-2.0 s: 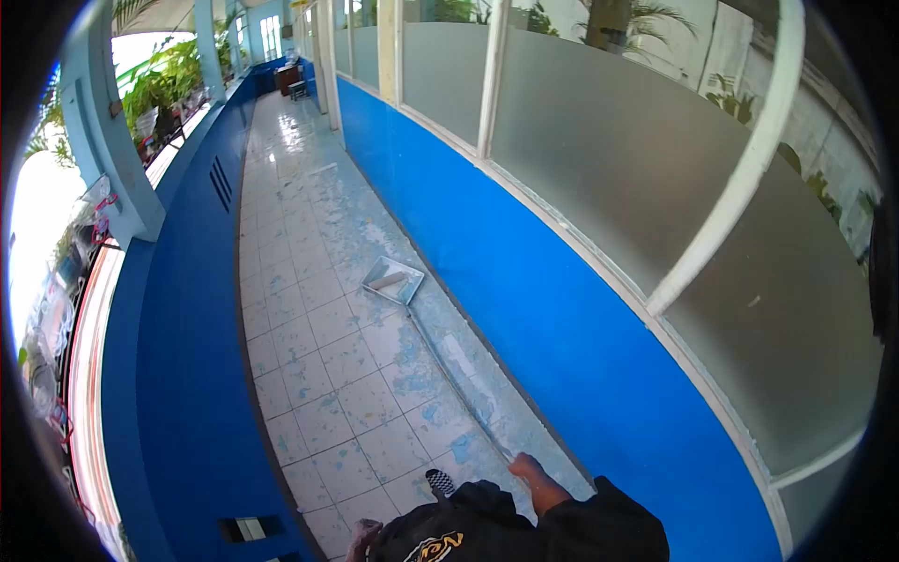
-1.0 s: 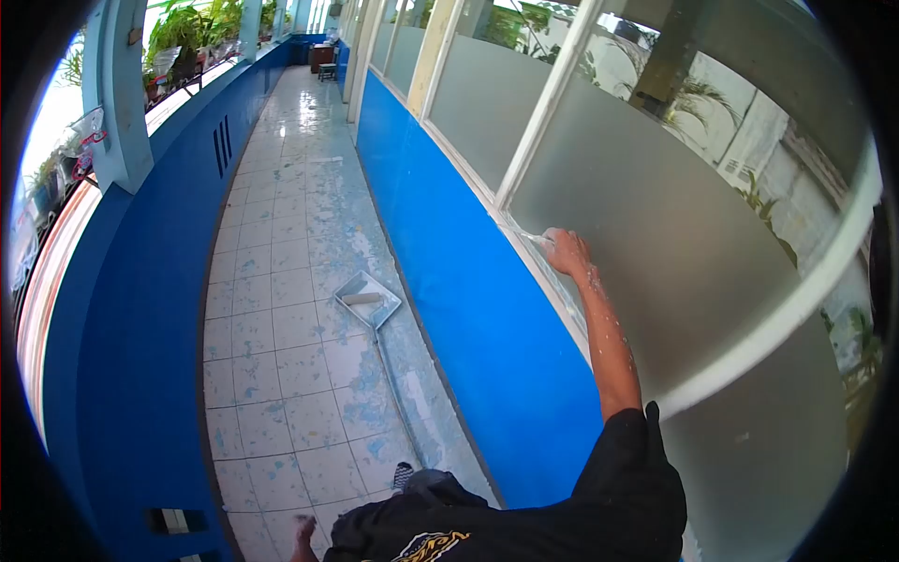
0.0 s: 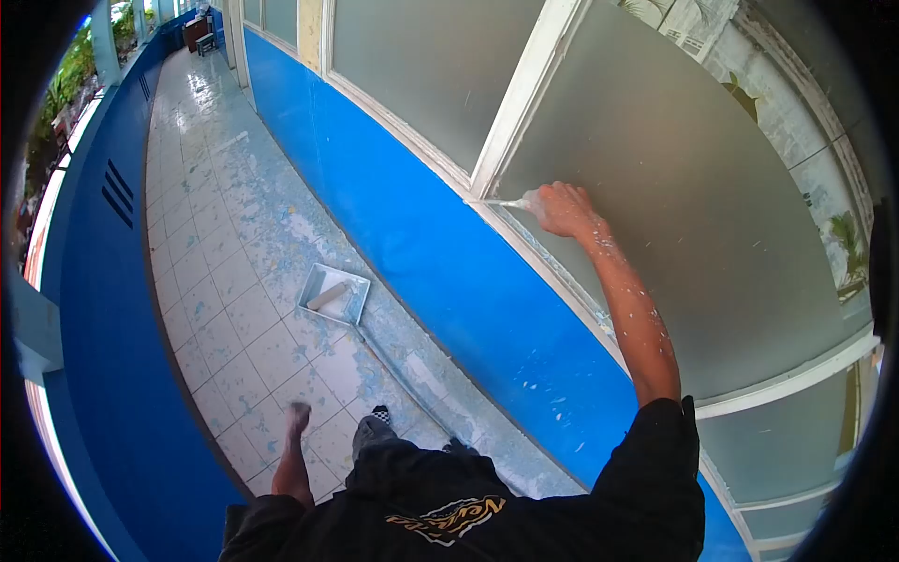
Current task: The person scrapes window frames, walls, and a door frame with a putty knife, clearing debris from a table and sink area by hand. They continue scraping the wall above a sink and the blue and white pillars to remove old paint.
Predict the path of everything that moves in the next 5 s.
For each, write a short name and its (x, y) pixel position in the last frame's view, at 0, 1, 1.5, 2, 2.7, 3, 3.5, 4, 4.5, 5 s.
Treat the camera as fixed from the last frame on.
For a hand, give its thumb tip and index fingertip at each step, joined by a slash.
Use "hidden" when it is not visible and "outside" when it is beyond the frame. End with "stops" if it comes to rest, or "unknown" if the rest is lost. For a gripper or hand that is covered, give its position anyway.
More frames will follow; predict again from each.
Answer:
paint-covered putty knife: (523, 204) (632, 305) (630, 330) (645, 346) (655, 361) (683, 398) (656, 363) (700, 437) (727, 460) (735, 462)
left hand: (308, 407)/(307, 410) (320, 434)/(321, 440) (375, 391)/(375, 394) (557, 333)/(560, 311) (593, 322)/(589, 298) (574, 302)/(577, 280) (576, 299)/(575, 279) (651, 395)/(657, 377) (649, 405)/(662, 387) (647, 405)/(664, 386)
right hand: (537, 207)/(541, 205) (643, 304)/(643, 296) (651, 346)/(648, 338) (666, 366)/(663, 357) (668, 373)/(663, 370) (692, 399)/(690, 394) (676, 378)/(673, 373) (707, 444)/(704, 441) (731, 465)/(735, 462) (738, 468)/(741, 464)

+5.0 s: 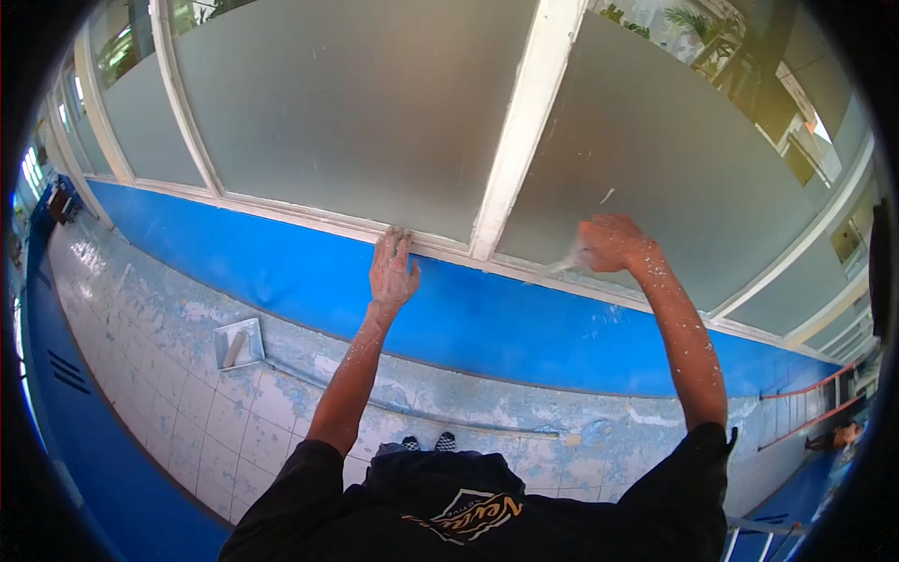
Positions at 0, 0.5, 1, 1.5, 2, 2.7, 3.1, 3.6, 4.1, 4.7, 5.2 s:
paint-covered putty knife: (579, 256) (617, 281) (586, 268) (625, 287) (714, 313) (719, 317) (745, 325) (746, 323) (752, 345) (764, 343) (753, 340)
left hand: (411, 261)/(407, 231) (416, 261)/(410, 234) (507, 247)/(473, 247) (506, 252)/(475, 250) (538, 273)/(518, 255) (648, 317)/(655, 297) (676, 326)/(683, 307) (688, 333)/(697, 313) (700, 329)/(703, 312) (719, 333)/(719, 318) (710, 345)/(710, 341)
right hand: (592, 261)/(594, 254) (638, 282)/(634, 276) (605, 271)/(598, 265) (644, 289)/(639, 281) (719, 317)/(719, 310) (732, 320)/(732, 314) (749, 328)/(751, 325) (752, 325)/(750, 325) (760, 343)/(756, 340) (772, 352)/(772, 343) (757, 345)/(755, 338)

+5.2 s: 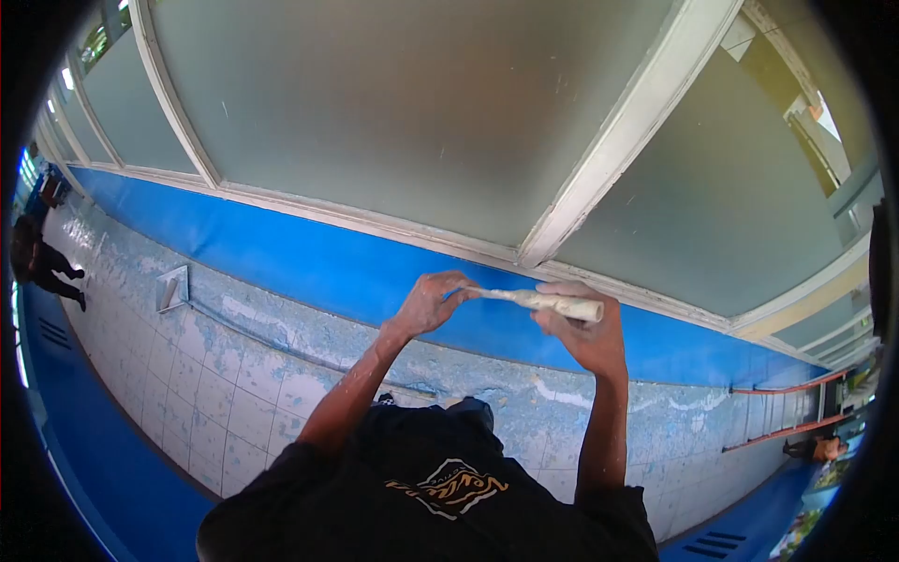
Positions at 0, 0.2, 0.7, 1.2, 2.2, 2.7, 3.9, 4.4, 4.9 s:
paint-covered putty knife: (530, 298) (521, 257) (523, 248) (515, 250) (448, 232) (461, 242) (466, 245) (384, 214) (368, 205)
left hand: (471, 296)/(475, 290) (474, 258)/(473, 239) (410, 246)/(407, 226) (407, 243)/(407, 227) (405, 241)/(404, 227) (406, 241)/(403, 230) (336, 241)/(333, 221) (287, 214)/(280, 195) (283, 211)/(277, 197)
right hand: (539, 310)/(544, 297) (535, 261)/(541, 252) (516, 249)/(522, 244) (500, 251)/(508, 245) (442, 239)/(443, 227) (449, 250)/(450, 242) (444, 245)/(449, 235) (364, 214)/(370, 208) (349, 214)/(355, 206)

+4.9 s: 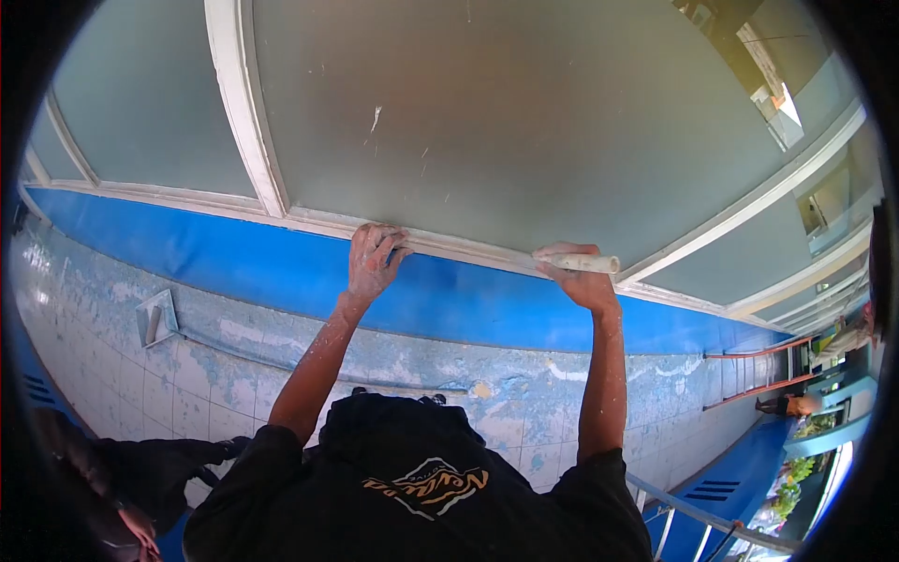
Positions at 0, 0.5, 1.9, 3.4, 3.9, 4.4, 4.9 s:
paint-covered putty knife: (563, 260) (537, 253) (598, 366) (330, 200) (295, 206) (364, 250) (485, 273)
left hand: (407, 249)/(404, 234) (408, 249)/(404, 235) (530, 293)/(556, 270) (259, 344)/(258, 334) (261, 319)/(262, 311) (299, 255)/(298, 215) (426, 329)/(445, 308)
right hand: (540, 267)/(541, 257) (521, 261)/(520, 252) (592, 359)/(593, 355) (315, 214)/(316, 206) (284, 214)/(285, 205) (343, 252)/(347, 243) (458, 263)/(462, 253)

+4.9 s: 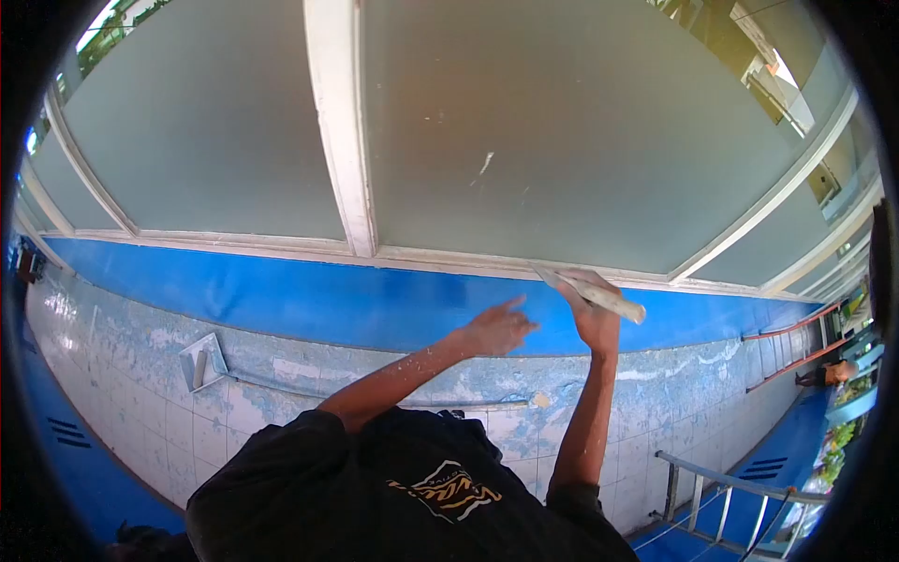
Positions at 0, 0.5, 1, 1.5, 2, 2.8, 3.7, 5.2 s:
paint-covered putty knife: (586, 289) (543, 251) (566, 268) (635, 350) (620, 428) (524, 375) (292, 302) (115, 225)
left hand: (518, 346)/(533, 324) (413, 353)/(409, 351) (451, 321)/(448, 306) (535, 301)/(561, 272) (637, 299)/(660, 283) (347, 283)/(334, 257) (221, 265)/(205, 234) (168, 420)/(171, 427)
right hand: (563, 284)/(564, 275) (527, 264)/(523, 257) (552, 277)/(549, 271) (621, 347)/(621, 342) (611, 423)/(612, 420) (508, 374)/(511, 368) (280, 300)/(285, 294) (113, 231)/(115, 226)

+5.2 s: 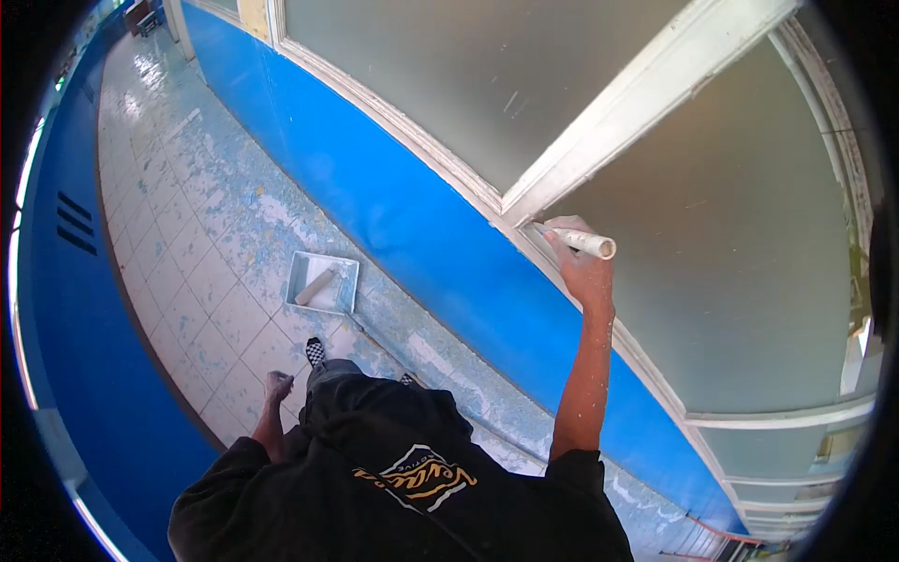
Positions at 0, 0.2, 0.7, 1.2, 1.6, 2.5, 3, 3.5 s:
paint-covered putty knife: (567, 236) (564, 245) (538, 243) (414, 165) (337, 235) (125, 177) (147, 134) outside
left hand: (294, 377)/(293, 384) (268, 375)/(266, 382) (235, 310)/(231, 312) (247, 278)/(242, 286) (257, 212)/(258, 215) (123, 190)/(124, 190) (130, 136)/(134, 142) (142, 123)/(146, 127)
right hand: (550, 234)/(552, 226) (539, 242)/(542, 239) (517, 233)/(526, 233) (395, 162)/(396, 157) (321, 239)/(333, 237) (119, 155)/(127, 168) (148, 128)/(150, 136) outside

